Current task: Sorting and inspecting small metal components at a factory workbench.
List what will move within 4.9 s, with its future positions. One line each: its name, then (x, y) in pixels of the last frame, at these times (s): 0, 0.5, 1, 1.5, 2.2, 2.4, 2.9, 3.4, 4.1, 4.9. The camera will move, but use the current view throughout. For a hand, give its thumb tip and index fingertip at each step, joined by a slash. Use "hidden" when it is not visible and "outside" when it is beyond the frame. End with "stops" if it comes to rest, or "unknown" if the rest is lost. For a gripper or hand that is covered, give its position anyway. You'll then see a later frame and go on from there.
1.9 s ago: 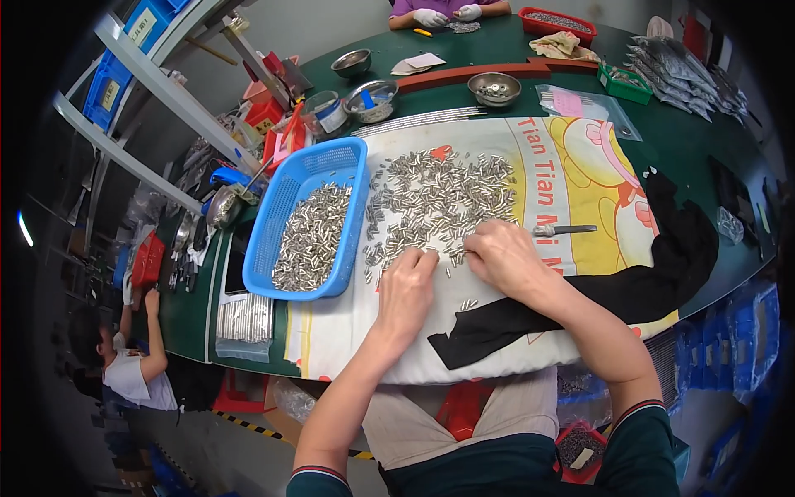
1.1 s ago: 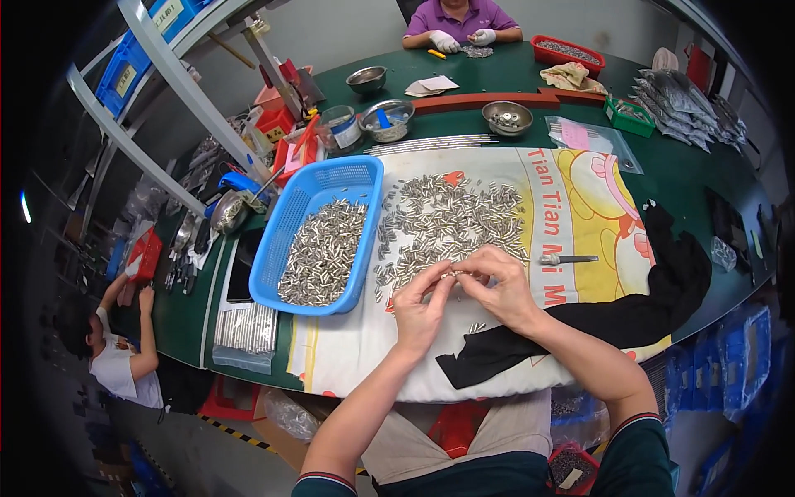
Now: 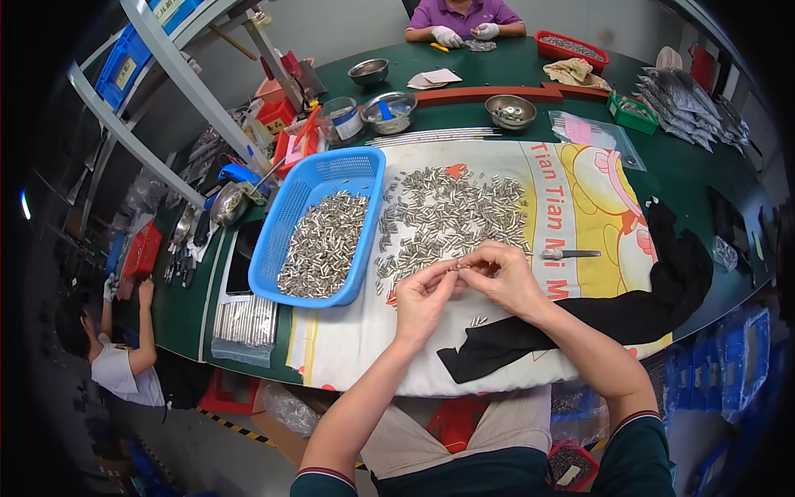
bunch of small metal tubes: (458, 266) (461, 270) (461, 271) (461, 274) (458, 280) (458, 280) (456, 280) (456, 279) (444, 276) hidden
left hand: (450, 274)/(453, 261) (454, 277)/(459, 270) (453, 280)/(460, 271) (450, 280)/(460, 273) (443, 274)/(460, 271) (443, 273)/(460, 272) (442, 274)/(460, 273) (446, 275)/(457, 277) (436, 268)/(439, 280) (429, 280)/(433, 271)
right hand: (462, 272)/(461, 263) (463, 278)/(464, 276) stops

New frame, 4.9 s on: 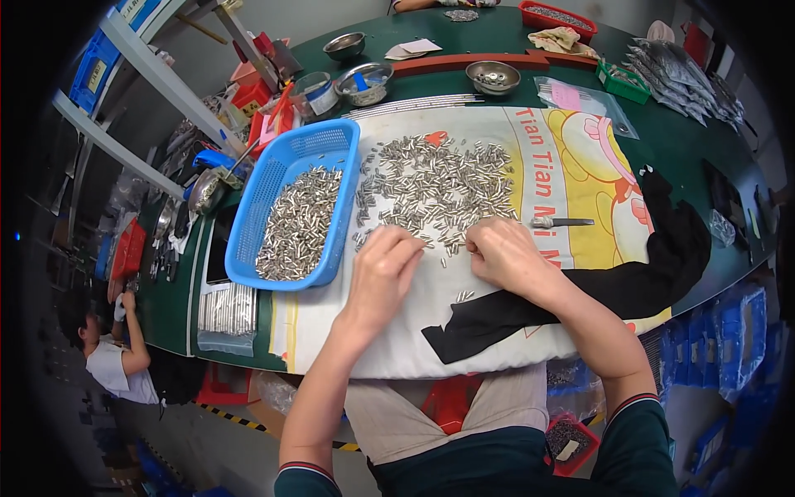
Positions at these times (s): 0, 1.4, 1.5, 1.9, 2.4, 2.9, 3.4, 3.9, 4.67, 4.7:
left hand: (410, 253)/(413, 243) (439, 279)/(437, 273) (437, 281)/(437, 274) (431, 286)/(430, 284) (427, 299)/(434, 290) (404, 276)/(404, 273) (397, 264)/(394, 265) (399, 271)/(403, 266) (432, 238)/(433, 225) (432, 239)/(433, 225)
right hand: (473, 248)/(475, 247) (447, 254)/(450, 249) (446, 255)/(448, 251) (465, 257)/(467, 253) (466, 259)/(467, 255) (467, 258)/(469, 255) (467, 259)/(468, 255) (462, 257)/(462, 254) (447, 235)/(442, 226) (447, 235)/(441, 226)

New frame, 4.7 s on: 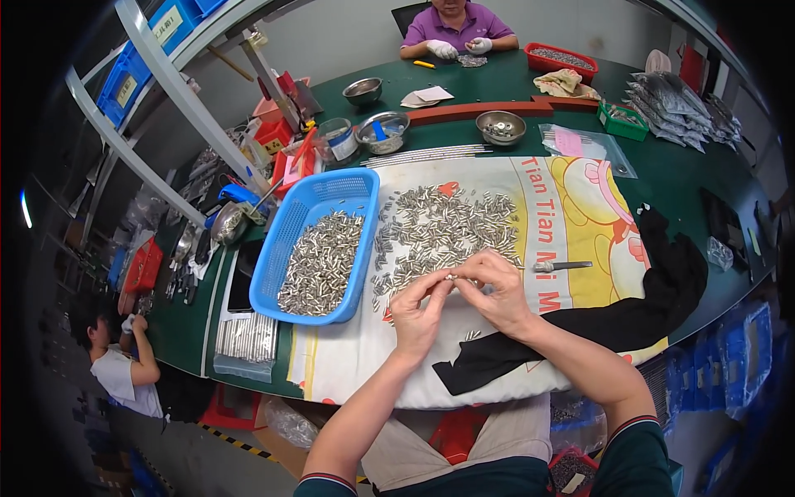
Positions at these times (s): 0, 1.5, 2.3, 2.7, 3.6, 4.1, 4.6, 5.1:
bunch of small metal tubes: (450, 277) (454, 291) (453, 291) (452, 292) (448, 297) (441, 294) (448, 287) (446, 289)
left hand: (443, 284)/(444, 271) (443, 286)/(455, 288) (438, 288)/(450, 292) (438, 288)/(451, 292) (438, 293)/(457, 292) (432, 275)/(451, 286) (441, 284)/(446, 291) (444, 288)/(447, 293)
right hand: (457, 281)/(452, 272) (459, 289)/(459, 295) (459, 287)/(463, 295) (458, 288)/(460, 289) (453, 301)/(457, 292) (447, 295)/(447, 292) (453, 285)/(447, 283) (454, 288)/(449, 286)

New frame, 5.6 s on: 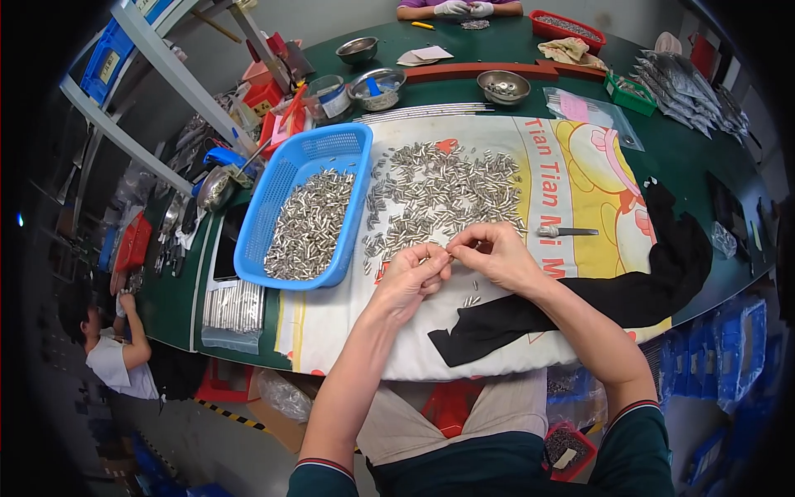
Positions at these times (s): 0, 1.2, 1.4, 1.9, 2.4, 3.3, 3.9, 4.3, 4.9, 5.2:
left hand: (442, 252)/(444, 259) (437, 250)/(453, 269) (431, 249)/(448, 266) (349, 227)/(346, 217) (435, 261)/(432, 254) (426, 244)/(428, 241) (422, 261)/(421, 260) (456, 242)/(451, 244) (433, 254)/(430, 254) (429, 259)/(429, 258)
right hand: (451, 252)/(446, 251) (470, 270)/(472, 262) (457, 241)/(458, 236) (456, 250)/(459, 245) (456, 262)/(462, 257) (456, 267)/(456, 263) (478, 236)/(483, 234) (474, 241)/(480, 239) (474, 256)/(475, 251) (476, 258)/(473, 254)

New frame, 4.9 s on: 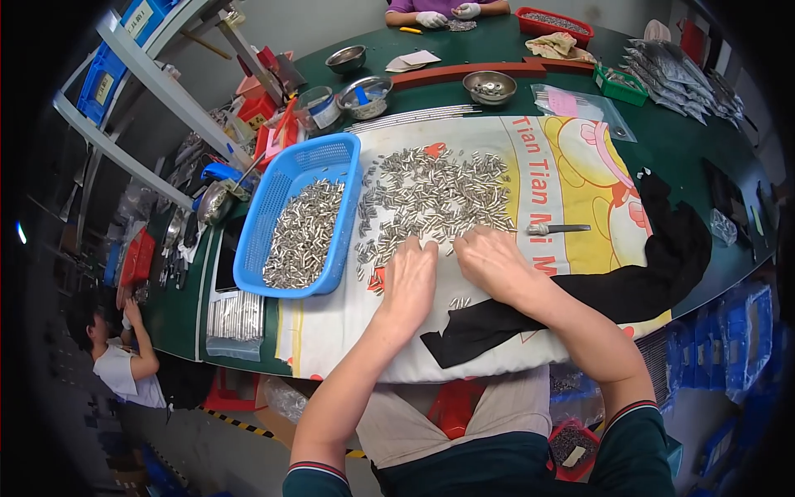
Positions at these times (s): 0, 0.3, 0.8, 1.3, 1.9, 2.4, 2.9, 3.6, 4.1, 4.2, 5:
left hand: (424, 258)/(421, 258) (420, 263)/(420, 262) (423, 270)/(423, 266) (420, 269)/(420, 266) (423, 255)/(424, 242) (422, 255)/(419, 234) (422, 258)/(425, 241) (427, 256)/(436, 249) (432, 259)/(439, 252) (432, 260)/(440, 251) (422, 253)/(439, 258)
right hand: (465, 258)/(465, 253) (467, 260)/(463, 256) (461, 267)/(461, 263) (468, 263)/(466, 259) (436, 253)/(434, 243) (436, 257)/(432, 246) (435, 256)/(433, 246) (437, 261)/(443, 256) (441, 261)/(442, 259) (441, 262)/(444, 259) (443, 254)/(446, 265)

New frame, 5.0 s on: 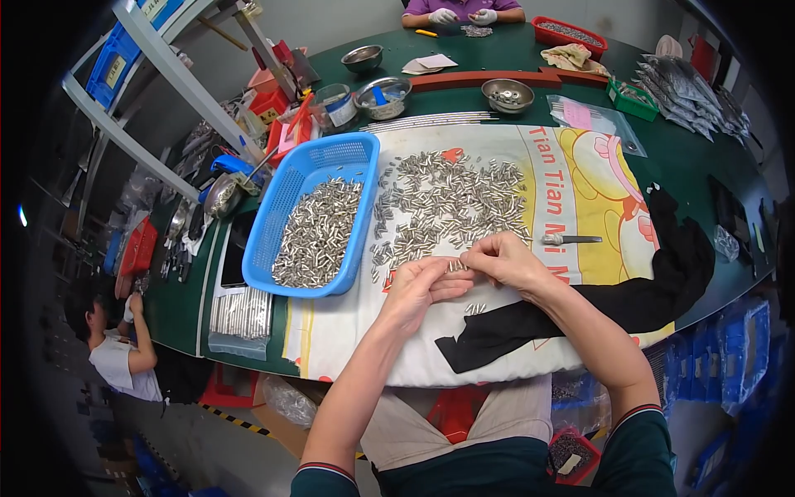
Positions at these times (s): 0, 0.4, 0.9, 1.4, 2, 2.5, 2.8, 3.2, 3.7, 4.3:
left hand: (439, 259)/(456, 264) (439, 261)/(457, 265) (440, 264)/(456, 265) (439, 266)/(458, 265) (438, 267)/(461, 269) (404, 262)/(418, 276) (316, 221)/(314, 209) (448, 248)/(447, 242) (441, 271)/(442, 269) (454, 252)/(453, 248)
right hand: (460, 260)/(462, 272) (458, 262)/(465, 274) (455, 262)/(471, 275) (453, 262)/(473, 274) (451, 264)/(473, 275) (471, 229)/(489, 249) (466, 251)/(473, 251) (471, 260)/(473, 258) (487, 246)/(486, 240) (503, 241)/(505, 238)

